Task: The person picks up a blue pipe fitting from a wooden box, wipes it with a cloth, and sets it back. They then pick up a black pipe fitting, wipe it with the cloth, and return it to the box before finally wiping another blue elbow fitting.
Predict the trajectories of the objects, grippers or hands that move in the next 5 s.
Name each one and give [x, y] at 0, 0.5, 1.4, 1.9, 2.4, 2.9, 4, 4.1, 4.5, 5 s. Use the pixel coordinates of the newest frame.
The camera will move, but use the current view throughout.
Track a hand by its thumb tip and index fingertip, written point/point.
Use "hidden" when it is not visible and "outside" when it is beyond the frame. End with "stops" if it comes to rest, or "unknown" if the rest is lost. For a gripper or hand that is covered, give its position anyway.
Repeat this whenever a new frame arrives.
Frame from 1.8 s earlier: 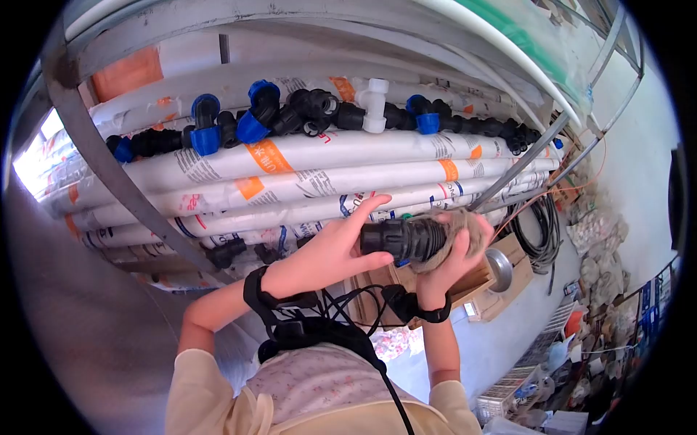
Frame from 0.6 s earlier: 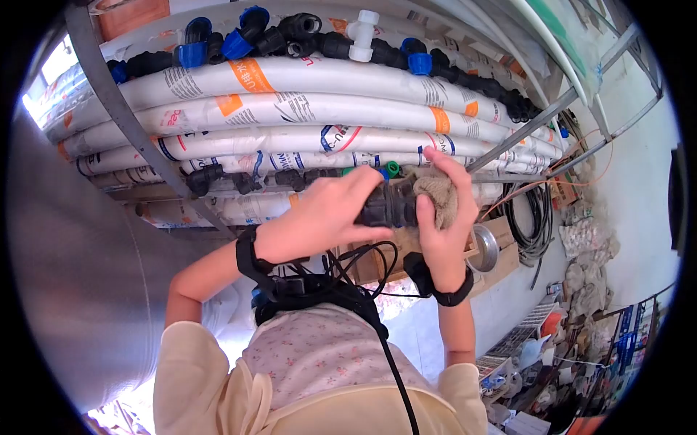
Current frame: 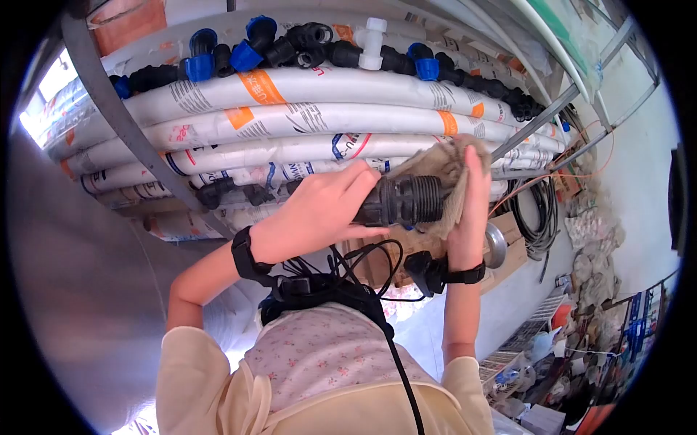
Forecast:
black threaded pipe fitting: [399, 201] [360, 199] [396, 199] [373, 198] [380, 190] [380, 199] [371, 191] [369, 198] [386, 199] [374, 180]
beige wiping cloth: [449, 179] [394, 183] [452, 181] [419, 185] [442, 170] [422, 178] [422, 196] [418, 205] [433, 175] [415, 169]
left hand: [378, 230]/[372, 182] [363, 227]/[355, 180] [383, 203]/[384, 206] [376, 224]/[357, 191] [367, 188]/[369, 206] [376, 205]/[375, 218] [365, 217]/[363, 174] [363, 227]/[365, 188] [369, 227]/[366, 176] [376, 208]/[366, 155]
right hand: [476, 147]/[464, 136] [380, 178]/[388, 157] [477, 178]/[449, 141] [402, 165]/[411, 154] [487, 146]/[452, 121] [420, 146]/[419, 139] [401, 182]/[415, 164] [398, 186]/[414, 172] [428, 138]/[424, 129] [403, 159]/[413, 131]

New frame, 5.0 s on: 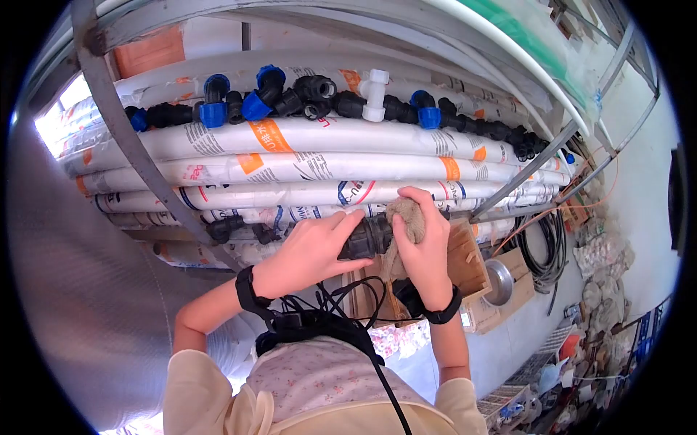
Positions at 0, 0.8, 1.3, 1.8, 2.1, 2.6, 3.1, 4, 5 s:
black threaded pipe fitting: [367, 237] [371, 245] [350, 271] [357, 226] [392, 237] [382, 242] [373, 233] [350, 235] [336, 240]
beige wiping cloth: [404, 228] [427, 204] [366, 254] [410, 241] [435, 230] [423, 243] [426, 227] [380, 235] [366, 231]
left hand: [368, 262]/[360, 215] [357, 273]/[356, 227] [355, 291]/[353, 248] [354, 260]/[342, 217] [389, 252]/[383, 251] [388, 265]/[372, 239] [367, 245]/[369, 243] [359, 259]/[345, 215] [347, 259]/[328, 224]
right hand: [393, 219]/[403, 194] [464, 178]/[442, 165] [358, 258]/[363, 230] [438, 209]/[413, 198] [461, 226]/[454, 178] [393, 242]/[432, 203] [436, 201]/[428, 177] [377, 225]/[380, 199] [360, 227]/[363, 199]

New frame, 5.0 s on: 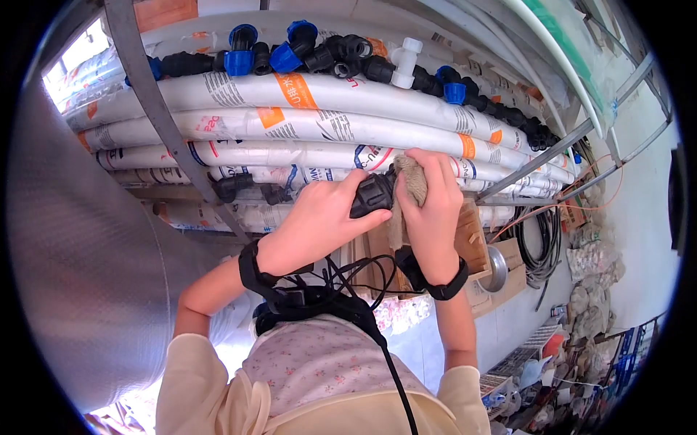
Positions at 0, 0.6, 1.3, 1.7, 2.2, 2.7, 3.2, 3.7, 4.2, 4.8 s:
black threaded pipe fitting: [374, 195] [403, 206] [392, 193] [400, 189] [393, 179] [404, 189] [415, 195] [387, 197] [399, 176] [370, 160]
beige wiping cloth: [408, 187] [452, 206] [423, 191] [446, 179] [430, 182] [441, 202] [469, 213] [424, 200] [452, 190] [405, 171]
left hand: [385, 216]/[365, 178] [401, 235]/[390, 210] [392, 222]/[389, 160] [389, 227]/[387, 163] [381, 206]/[397, 145] [387, 229]/[408, 171] [393, 233]/[402, 167] [382, 232]/[395, 174] [367, 216]/[376, 156] [360, 193]/[364, 137]
right hand: [400, 183]/[410, 153] [460, 180]/[469, 167] [417, 183]/[427, 151] [446, 157]/[457, 140] [421, 171]/[439, 144] [432, 183]/[452, 166] [490, 193]/[499, 174] [413, 187]/[430, 152] [457, 166]/[462, 144] [405, 155]/[412, 128]

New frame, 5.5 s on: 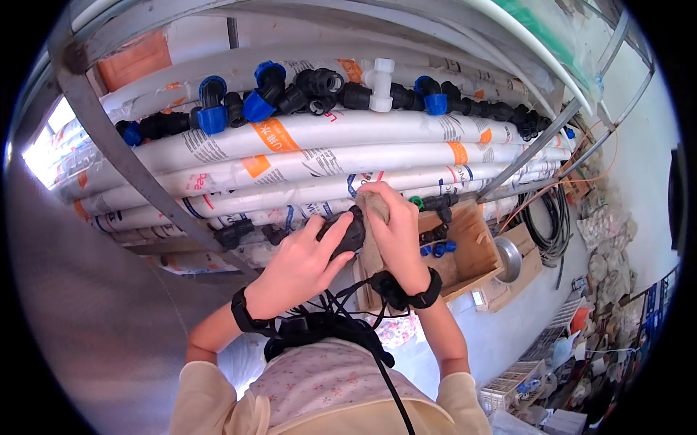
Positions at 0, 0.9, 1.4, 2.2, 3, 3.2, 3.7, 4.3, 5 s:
black threaded pipe fitting: [345, 231] [370, 222] [356, 215] [369, 227] [414, 242] [424, 248] [458, 275] [444, 238] [437, 261]
beige wiping cloth: [372, 221] [411, 208] [392, 209] [391, 194] [478, 249] [460, 250] [494, 255] [516, 231] [544, 271]
left hand: [347, 257]/[349, 215] [360, 255]/[366, 212] [352, 239]/[349, 194] [367, 256]/[379, 224] [397, 229]/[403, 229] [423, 240]/[422, 242] [462, 289]/[449, 266] [416, 236]/[433, 250] [419, 276]/[417, 247]
right hand: [367, 209]/[366, 187] [411, 187]/[411, 173] [379, 211]/[395, 170] [388, 195]/[391, 175] [473, 238]/[487, 217] [452, 249]/[468, 225] [492, 246]/[506, 231] [513, 217]/[535, 204] [549, 263]/[567, 254]

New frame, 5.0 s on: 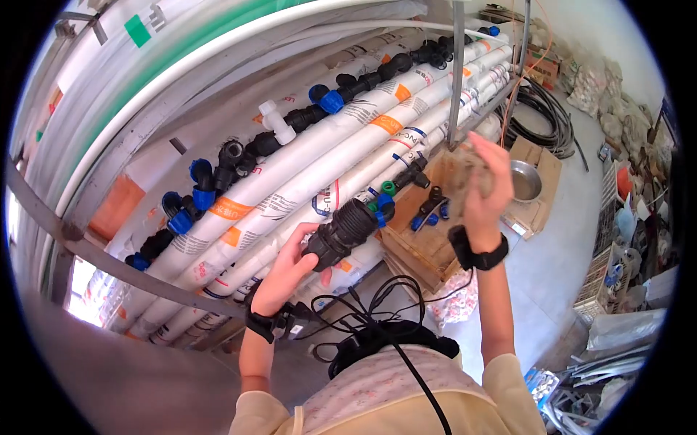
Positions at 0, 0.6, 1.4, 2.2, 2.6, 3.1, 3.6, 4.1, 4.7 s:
black threaded pipe fitting: [341, 234] [370, 260] [401, 253] [396, 222] [382, 186] [389, 179] stops
beige wiping cloth: [465, 178] [581, 260] [579, 283] [552, 239] [550, 256] [555, 285] [550, 291] [549, 288] [555, 298]
left hand: [315, 254]/[327, 231] [378, 283]/[354, 262] [401, 266]/[392, 248] [393, 229]/[386, 213] [382, 192]/[373, 178] [389, 187]/[381, 170] [385, 193]/[381, 172] [386, 199]/[380, 179] [459, 178]/[461, 170]
right hand: [470, 166]/[475, 145] [595, 245]/[596, 235] [593, 264]/[595, 257] [564, 224]/[567, 216] [565, 244]/[570, 236] [569, 276]/[574, 270] [565, 282]/[571, 275] [565, 279]/[570, 271] [568, 290]/[573, 282]

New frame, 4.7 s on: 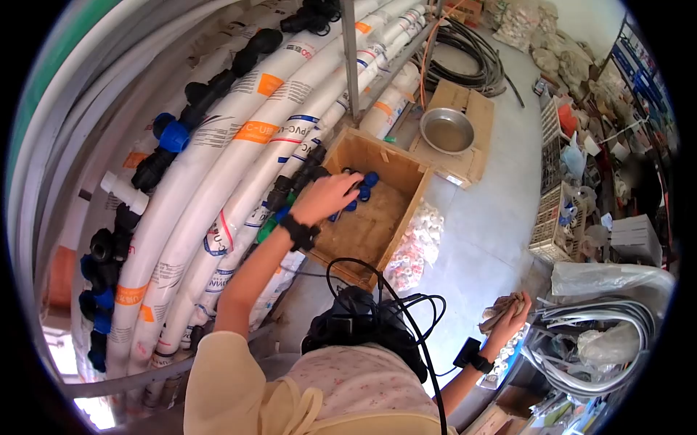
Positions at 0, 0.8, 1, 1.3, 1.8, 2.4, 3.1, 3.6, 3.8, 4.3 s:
beige wiping cloth: [501, 312] [481, 303] [478, 296] [475, 285] [473, 286] [473, 268] [407, 208] [356, 340] [344, 350] [293, 421]
blue and black elbow fitting: [368, 185] [368, 185] [368, 186] [368, 189] [369, 189] [375, 180] [363, 207] [346, 278] [325, 300] [307, 373]
left hand: [357, 192]/[360, 179] [374, 183]/[370, 181] [369, 196]/[365, 197] [366, 195]/[350, 190] [371, 194]/[358, 196] [372, 185]/[361, 195] [344, 253]/[314, 228] [322, 342]/[285, 327] [297, 373]/[258, 367] [274, 422]/[243, 419]
right hand: [516, 303]/[522, 293] [499, 294]/[504, 288] [493, 287]/[496, 281] [488, 276]/[493, 269] [484, 275]/[489, 275] [488, 258]/[492, 250] [410, 196]/[378, 166] [334, 332]/[305, 309] [309, 346]/[267, 318] outside/[239, 402]

